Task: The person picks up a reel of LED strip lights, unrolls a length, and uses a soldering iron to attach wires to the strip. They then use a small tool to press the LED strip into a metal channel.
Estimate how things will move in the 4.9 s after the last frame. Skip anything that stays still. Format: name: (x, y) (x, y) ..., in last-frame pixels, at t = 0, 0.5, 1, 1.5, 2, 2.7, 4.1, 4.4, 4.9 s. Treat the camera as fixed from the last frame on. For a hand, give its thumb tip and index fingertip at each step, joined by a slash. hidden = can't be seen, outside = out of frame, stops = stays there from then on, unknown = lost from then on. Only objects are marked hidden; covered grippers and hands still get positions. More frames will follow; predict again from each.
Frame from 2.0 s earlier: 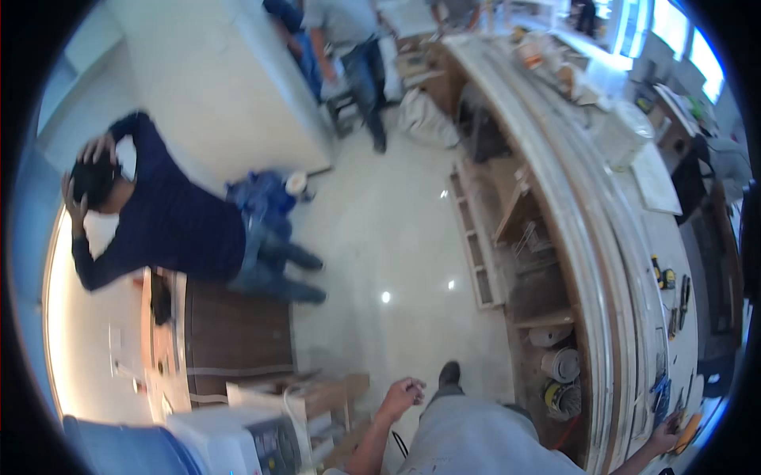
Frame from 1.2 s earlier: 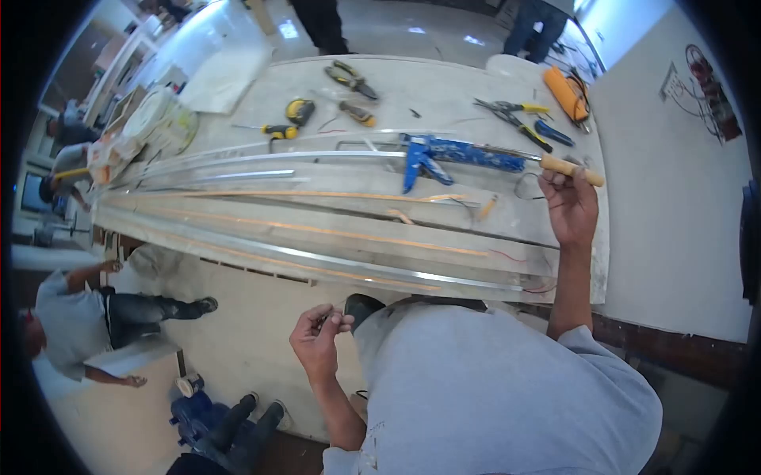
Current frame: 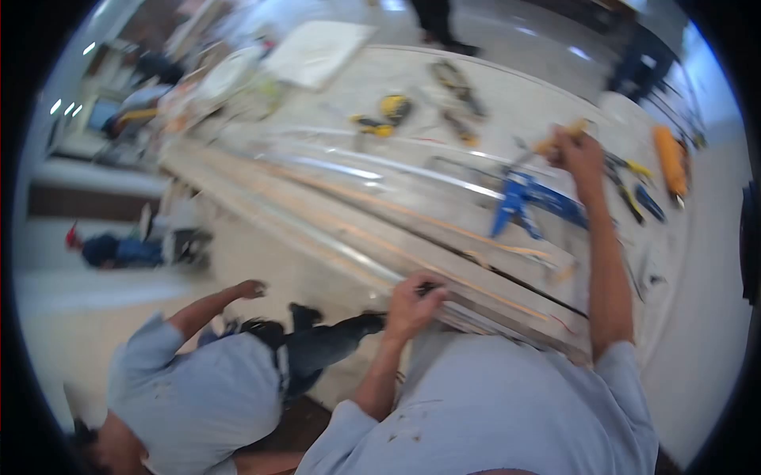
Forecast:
wooden-handled soldering iron: (545, 146) (528, 138) stops
small coil of solder wire: (428, 289) (418, 271) (407, 253) (467, 272) (606, 329) (602, 302) stops
worn black and yellow screwdriver: (454, 122) (454, 122) (454, 122) (454, 122) (454, 122) (454, 122) (454, 122) (436, 111) (429, 120)
orange LED strip in metal channel: (386, 246) (386, 246) (386, 246) (386, 246) (386, 246) (392, 240) (368, 216) stops
left hand: (442, 287)/(441, 281) (432, 270)/(431, 263) (413, 253)/(417, 238) (470, 278)/(465, 251) (465, 299)/(483, 286) (460, 276)/(466, 272) (378, 297)/(376, 283) (336, 289)/(330, 275) (330, 261)/(327, 249)
right hand: (553, 123)/(553, 137) (530, 109)/(535, 129) (541, 174)/(542, 177) (482, 287)/(485, 275) (609, 328)/(607, 328) (546, 322)/(557, 313) (419, 151)/(437, 156) (441, 110)/(448, 108) (418, 110)/(427, 107)

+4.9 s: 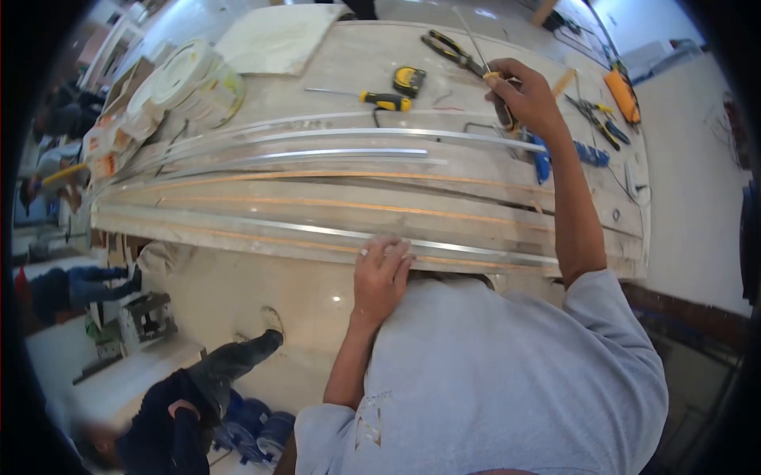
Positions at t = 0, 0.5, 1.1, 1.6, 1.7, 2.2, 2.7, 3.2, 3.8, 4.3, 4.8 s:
worn black and yellow screwdriver: (495, 85) (487, 249) (470, 229) (470, 230) (469, 230) (472, 233) (463, 233) (467, 235) (474, 235) (463, 231) (459, 227)
orange LED strip in metal channel: (357, 205) (394, 208) (390, 194) (391, 195) (392, 196) (394, 198) (390, 194) (395, 195) (392, 192) (385, 191) (383, 192)
left hand: (410, 256)/(408, 242) (410, 219)/(408, 199) (398, 212)/(400, 206) (395, 212)/(399, 206) (395, 212)/(400, 205) (394, 211)/(400, 206) (383, 213)/(394, 185) (385, 212)/(396, 187) (385, 211)/(396, 186) (378, 212)/(393, 179) (380, 215)/(391, 181)
right hand: (496, 75)/(493, 73) (494, 257)/(480, 223) (475, 243)/(448, 214) (469, 242)/(447, 211) (466, 243)/(446, 212) (467, 241)/(446, 208) (457, 241)/(438, 210) (456, 241)/(439, 208) (465, 240)/(448, 210) (452, 239)/(436, 209) (447, 235)/(432, 208)

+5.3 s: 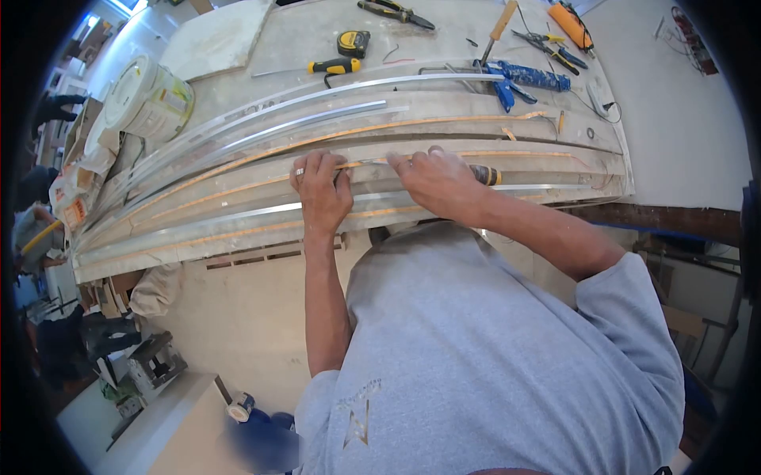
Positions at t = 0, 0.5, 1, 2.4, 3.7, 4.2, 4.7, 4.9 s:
worn black and yellow screwdriver: (430, 169) (423, 169) (418, 166) (399, 167) (438, 166) (451, 167) stops
orange LED strip in metal channel: (350, 165) (340, 167) (335, 168) (322, 171) (348, 166) stops
left hand: (345, 171)/(343, 158) (333, 173)/(333, 162) (328, 176)/(328, 153) (314, 175)/(310, 166) (341, 171)/(340, 160) (367, 167)/(366, 159) stops
right hand: (417, 177)/(396, 153) (412, 178)/(388, 153) (406, 175)/(386, 155) (385, 175)/(374, 159) (428, 173)/(406, 147) (445, 174)/(410, 147) (435, 170)/(409, 148) (440, 175)/(411, 151)

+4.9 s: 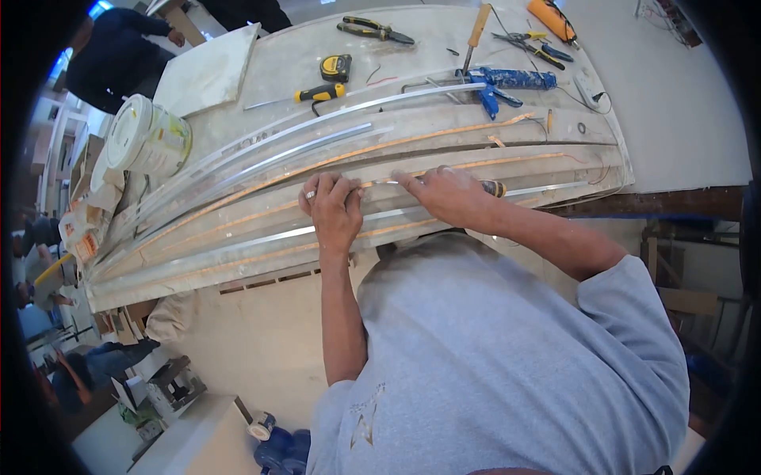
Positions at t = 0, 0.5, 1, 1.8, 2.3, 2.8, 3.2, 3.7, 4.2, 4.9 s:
worn black and yellow screwdriver: (438, 184) (440, 182) (439, 180) (460, 178) (463, 177) (475, 176) (479, 178) (486, 176) (527, 230) (505, 173)
orange LED strip in metal channel: (345, 189) (349, 189) (345, 189) (351, 188) (360, 184) (359, 184) (364, 184) (373, 180) (404, 176) (398, 175)
left hand: (358, 191)/(357, 182) (359, 193)/(358, 185) (358, 192)/(356, 181) (359, 194)/(357, 178) (379, 186)/(379, 179) (380, 185)/(378, 180) (388, 184)/(388, 173) (394, 182)/(395, 175) (432, 178)/(435, 164) (433, 174)/(429, 166)
right hand: (429, 192)/(399, 171) (426, 187)/(403, 170) (436, 186)/(403, 166) (449, 185)/(425, 167) (448, 182)/(427, 166) (461, 181)/(440, 161) (467, 180)/(448, 165) (473, 179)/(453, 161) (514, 228)/(496, 198) (493, 179)/(464, 159)

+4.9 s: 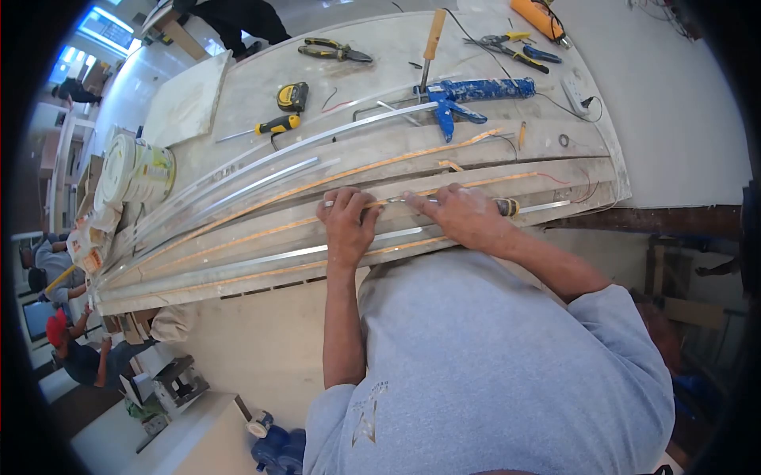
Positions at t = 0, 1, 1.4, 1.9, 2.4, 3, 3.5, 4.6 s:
worn black and yellow screwdriver: (454, 203) (465, 202) (475, 202) (484, 199) (495, 200) (499, 201) (517, 196) (536, 200)
orange LED strip in metal channel: (339, 211) (338, 212) (340, 211) (343, 211) (346, 211) (351, 209) (359, 208) (365, 206)
left hand: (378, 206)/(372, 200) (379, 205)/(372, 202) (379, 205)/(373, 204) (380, 206)/(373, 203) (380, 206)/(372, 204) (407, 207)/(401, 187) (430, 193)/(429, 187) (431, 193)/(430, 188)
right hand: (441, 210)/(408, 191) (450, 208)/(427, 189) (462, 206)/(433, 184) (471, 204)/(445, 184) (480, 205)/(456, 183) (491, 204)/(462, 182) (512, 202)/(482, 176) (526, 203)/(500, 183)

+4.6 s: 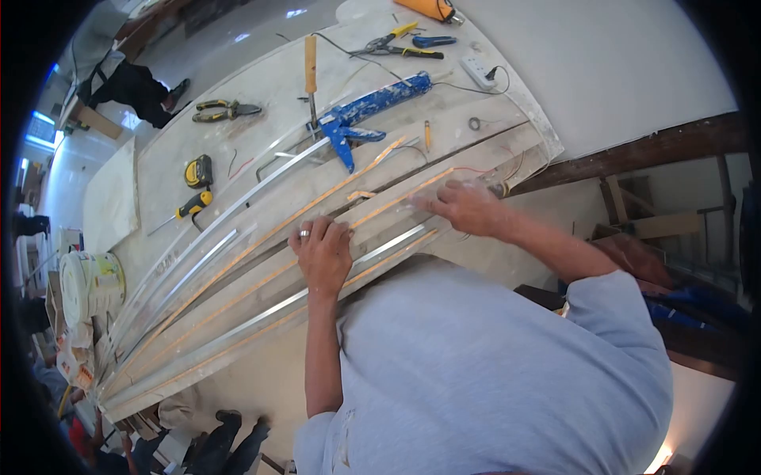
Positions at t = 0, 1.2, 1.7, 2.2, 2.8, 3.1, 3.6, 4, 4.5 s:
worn black and yellow screwdriver: (458, 199) (461, 161) (441, 162) (437, 158) (411, 171) (410, 173) (392, 184) (387, 188) (371, 201)
orange LED strip in metal channel: (291, 265) (329, 232) (334, 226) (335, 228) (322, 237) (319, 242) (303, 248) (295, 253) (284, 262)
left hand: (349, 230)/(346, 226) (372, 216)/(374, 207) (367, 222)/(364, 195) (365, 223)/(360, 200) (349, 238)/(341, 224) (348, 240)/(342, 225) (321, 256)/(313, 241) (313, 262)/(305, 244) (294, 272)/(289, 256)
right hand: (449, 205)/(415, 196) (465, 172)/(423, 179) (440, 173)/(411, 183) (432, 175)/(405, 181) (410, 187)/(380, 191) (406, 191)/(379, 196) (391, 200)/(362, 204) (385, 203)/(357, 207) (368, 219)/(338, 222)

